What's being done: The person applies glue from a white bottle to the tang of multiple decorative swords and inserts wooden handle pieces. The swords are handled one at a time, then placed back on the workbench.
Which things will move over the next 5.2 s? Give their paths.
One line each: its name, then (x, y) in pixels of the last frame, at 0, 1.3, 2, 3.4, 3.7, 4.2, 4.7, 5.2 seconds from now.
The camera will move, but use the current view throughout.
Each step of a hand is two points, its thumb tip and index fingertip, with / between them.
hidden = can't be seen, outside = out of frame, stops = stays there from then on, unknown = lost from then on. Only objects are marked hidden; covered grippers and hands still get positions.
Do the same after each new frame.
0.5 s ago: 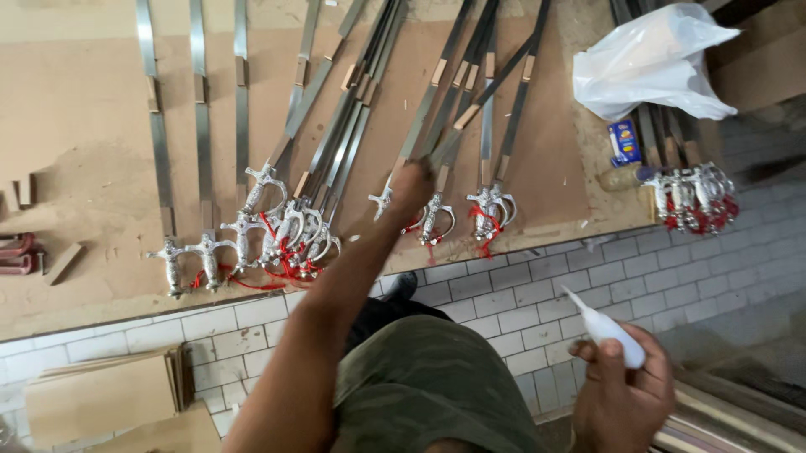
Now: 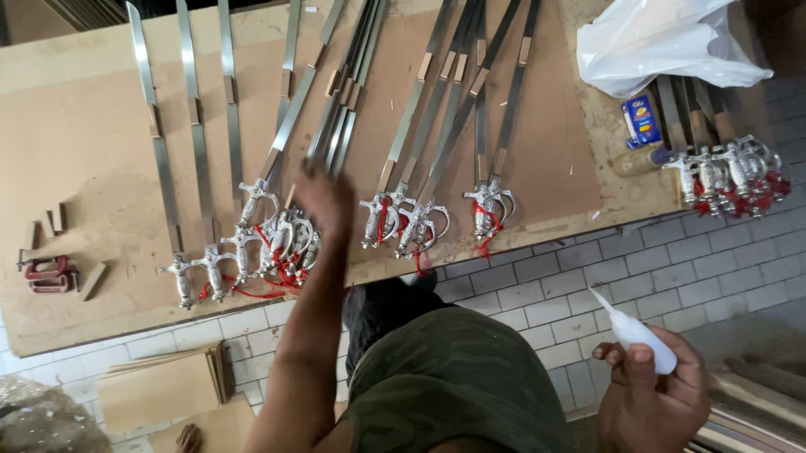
white glue bottle: (641, 340) (262, 353) outside outside outside (233, 387) (201, 342) (294, 438)
decorative sword with silver hilt: (321, 128) (177, 265) (4, 443) (96, 370) (94, 381) (206, 336) (282, 297) outside
left hand: (341, 169)/(315, 147) (89, 371)/(73, 356) outside (22, 445)/(73, 436) (25, 451)/(76, 438) (57, 434)/(89, 411) (156, 361)/(171, 344) (76, 408)/(53, 404)
right hand: (644, 341)/(643, 338) (257, 371)/(271, 334) outside/(74, 447) outside outside (227, 418)/(251, 360) (205, 355)/(213, 320) outside/(308, 424)

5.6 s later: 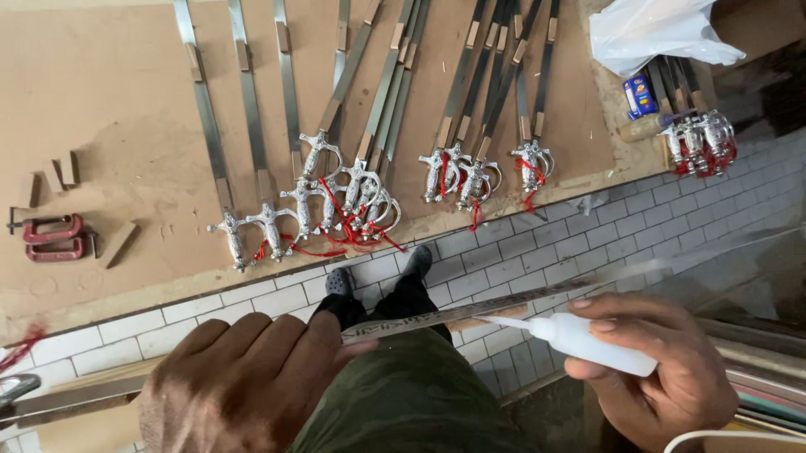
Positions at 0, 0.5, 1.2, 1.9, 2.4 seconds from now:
white glue bottle: (589, 342) (591, 337) (640, 344) (568, 354) (601, 322)
decorative sword with silver hilt: (359, 333) (362, 332) (375, 330) (381, 335) (407, 306)
left hand: (363, 347)/(319, 330) (359, 346)/(324, 323) (367, 353)/(330, 328) (400, 357)/(348, 336) (425, 323)/(371, 309)
right hand: (567, 355)/(598, 319) (570, 348)/(600, 319) (630, 351)/(660, 327) (546, 361)/(582, 335) (579, 323)/(614, 307)

